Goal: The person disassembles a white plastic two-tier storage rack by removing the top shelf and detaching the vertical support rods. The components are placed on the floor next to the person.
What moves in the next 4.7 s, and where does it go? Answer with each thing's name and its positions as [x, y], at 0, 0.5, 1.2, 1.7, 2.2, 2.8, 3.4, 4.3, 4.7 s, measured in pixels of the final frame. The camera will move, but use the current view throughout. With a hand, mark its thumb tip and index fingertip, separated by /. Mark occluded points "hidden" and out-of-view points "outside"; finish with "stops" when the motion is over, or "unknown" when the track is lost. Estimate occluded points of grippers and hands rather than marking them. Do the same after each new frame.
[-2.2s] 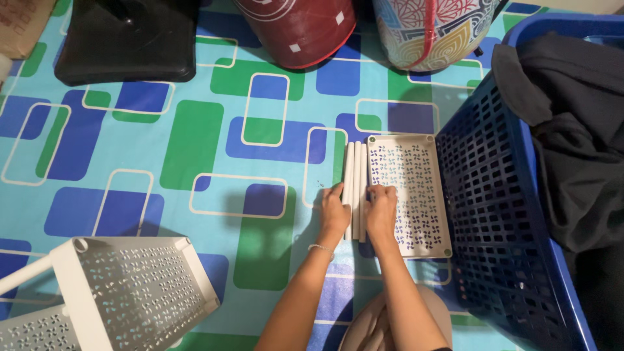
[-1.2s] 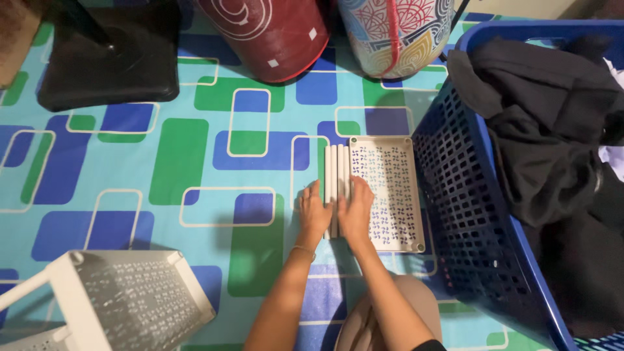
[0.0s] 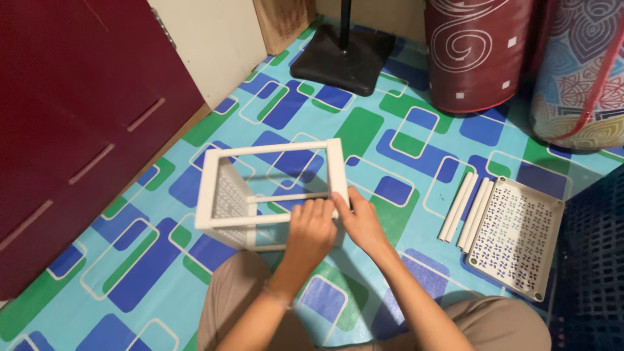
white rack base shelf with upright rods: [228, 203] [261, 189] [263, 188] [261, 185] [262, 186] [259, 185] [251, 206] [252, 214] [254, 216]
white perforated shelf tray: [338, 185] [371, 183] [374, 185] [373, 184] [374, 185] [370, 194] [369, 209] [366, 202] [374, 213]
white plastic rod: [291, 197] [310, 195] [309, 195] [312, 192] [310, 191] [329, 193] [328, 210] [307, 204] [313, 210]
left hand: [330, 218]/[330, 209] [359, 205]/[359, 205] [362, 213]/[361, 204] [359, 217]/[357, 215] [359, 220]/[352, 213] [345, 150]/[349, 136] [355, 162]/[352, 161] [289, 130]/[269, 122] [258, 159]/[245, 166]
right hand: [336, 196]/[340, 200] [374, 183]/[376, 195] [377, 186]/[377, 200] [372, 185]/[372, 192] [372, 184]/[375, 187] [373, 132]/[386, 142] [365, 145]/[367, 153] [383, 147]/[380, 149] [369, 159]/[372, 153]

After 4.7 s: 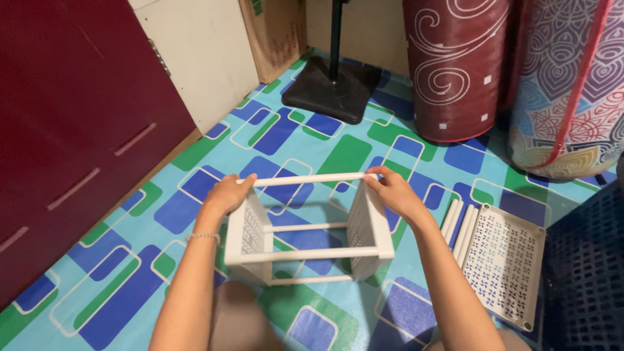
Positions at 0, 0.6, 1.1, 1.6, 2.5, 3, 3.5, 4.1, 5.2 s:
white rack base shelf with upright rods: [251, 232] [279, 203] [285, 219] [286, 220] [287, 188] [283, 193] [284, 200] [283, 203] [280, 196]
white perforated shelf tray: [371, 229] [381, 195] [383, 217] [385, 217] [398, 189] [393, 205] [394, 194] [393, 197] [390, 207]
white plastic rod: [309, 226] [325, 144] [332, 163] [332, 162] [340, 186] [342, 220] [337, 219] [332, 223] [340, 221]
left hand: [255, 174]/[241, 182] [276, 232]/[266, 213] [275, 253]/[265, 241] [290, 184]/[268, 182] [289, 207]/[271, 186] [314, 225]/[293, 201] [388, 222]/[389, 220] [389, 231]/[389, 229] [376, 162]/[377, 152]
right hand: [366, 175]/[368, 170] [395, 236]/[402, 224] [408, 255]/[408, 238] [384, 185]/[392, 179] [393, 217]/[403, 206] [406, 233]/[407, 222] [401, 198]/[396, 204] [401, 200]/[398, 212] [394, 152]/[407, 153]

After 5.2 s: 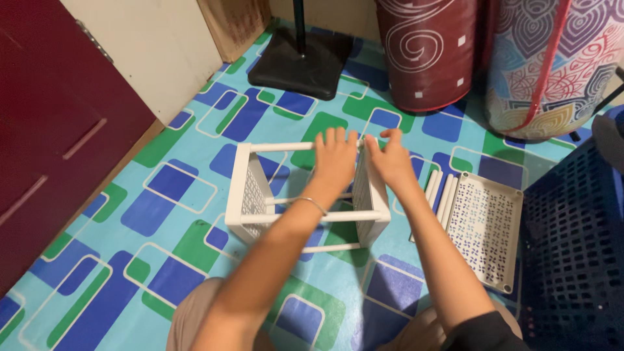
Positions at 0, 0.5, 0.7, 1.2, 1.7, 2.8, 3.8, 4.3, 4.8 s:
white rack base shelf with upright rods: [251, 195] [250, 203] [249, 204] [245, 202] [229, 203] [231, 211] stops
white perforated shelf tray: [371, 195] [372, 200] [371, 200] [368, 200] [379, 198] [396, 233] [383, 211] [358, 221] [385, 216]
white plastic rod: [317, 216] [322, 222] [322, 223] [316, 226] [299, 226] [234, 238] stops
left hand: [351, 149]/[351, 139] [356, 148]/[352, 148] [358, 149]/[353, 145] [352, 162]/[344, 160] [334, 154]/[329, 146] [363, 219]/[378, 224] [337, 240]/[326, 204] [300, 223]/[285, 196] [296, 248]/[288, 224]
right hand: [369, 138]/[384, 136] [365, 137]/[370, 138] [364, 137]/[369, 139] [363, 136]/[369, 137] [378, 136]/[381, 142] [379, 267]/[375, 240] [442, 249]/[442, 230] [421, 228]/[419, 215] [454, 201]/[475, 188]

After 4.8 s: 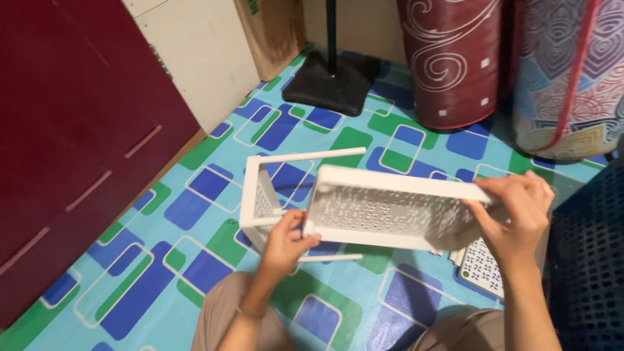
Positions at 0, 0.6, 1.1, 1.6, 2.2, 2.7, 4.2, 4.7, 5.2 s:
white perforated shelf tray: [400, 210] [378, 207] [458, 205] [382, 223] [327, 207] [333, 192] [360, 218] [367, 224] [451, 137]
left hand: [318, 237]/[313, 216] [340, 289]/[326, 263] [340, 223]/[353, 204] [347, 212]/[342, 186] [284, 203]/[286, 183] [294, 189]/[291, 169] [309, 193]/[339, 158] [293, 179]/[333, 159] [399, 169]/[391, 135]
right hand: [462, 196]/[481, 183] [467, 209]/[470, 195] [492, 237]/[493, 219] [421, 230]/[413, 213] [368, 213]/[361, 199] [373, 209]/[369, 189] [419, 207]/[415, 184] [425, 202]/[427, 178] [480, 194]/[488, 191]

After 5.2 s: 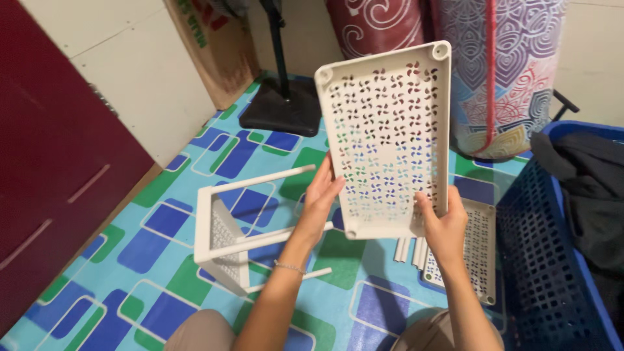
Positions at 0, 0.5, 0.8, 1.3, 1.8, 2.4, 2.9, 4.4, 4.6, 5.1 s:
white rack base shelf with upright rods: [222, 239] [222, 239] [222, 239] [222, 239] [222, 239] [222, 239] [222, 239] [243, 244] [244, 241] [246, 233]
white perforated shelf tray: [387, 146] [401, 183] [393, 197] [373, 204] [375, 207] [388, 213] stops
white plastic rod: [265, 241] [265, 241] [265, 241] [265, 241] [265, 241] [265, 241] [265, 241] [315, 256] [314, 254] [314, 246]
bunch of white plastic rods: [410, 252] [410, 252] [410, 252] [410, 252] [410, 252] [425, 210] [425, 227] stops
left hand: [343, 181]/[335, 150] [376, 201]/[359, 172] [357, 211]/[354, 194] [344, 211]/[344, 200] [343, 221]/[344, 205] [356, 227]/[357, 210] [354, 243]/[347, 216] [245, 253]/[225, 226] [248, 247]/[228, 227] [246, 224]/[234, 209]
right hand: [419, 195]/[427, 191] [419, 224]/[421, 220] [408, 234]/[413, 231] [392, 240]/[398, 238] [392, 239]/[404, 222] [407, 239]/[421, 225] [400, 224]/[410, 205] [293, 268]/[296, 257] [293, 267]/[291, 248] [273, 258]/[267, 246]

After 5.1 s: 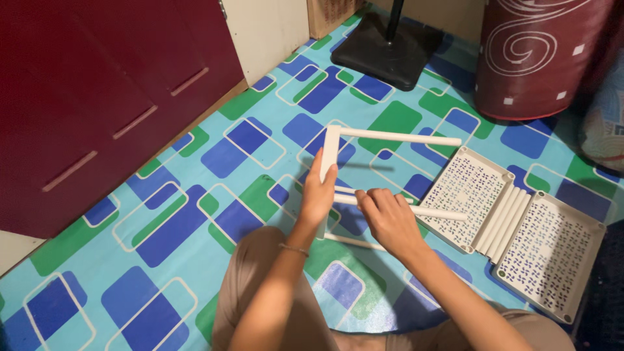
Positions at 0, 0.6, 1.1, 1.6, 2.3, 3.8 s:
white plastic rod: [398, 208] [390, 212] [415, 195] [427, 175] [414, 169] [434, 182]
left hand: [334, 166]/[323, 148] [332, 172]/[320, 151] [335, 177]/[323, 156] [409, 217]/[399, 187] [394, 201]/[400, 224] [422, 195]/[421, 190]
right hand: [361, 208]/[359, 194] [361, 207]/[364, 219] [434, 159]/[407, 149] [445, 161]/[430, 142] [413, 195]/[402, 181] [432, 191]/[434, 177]

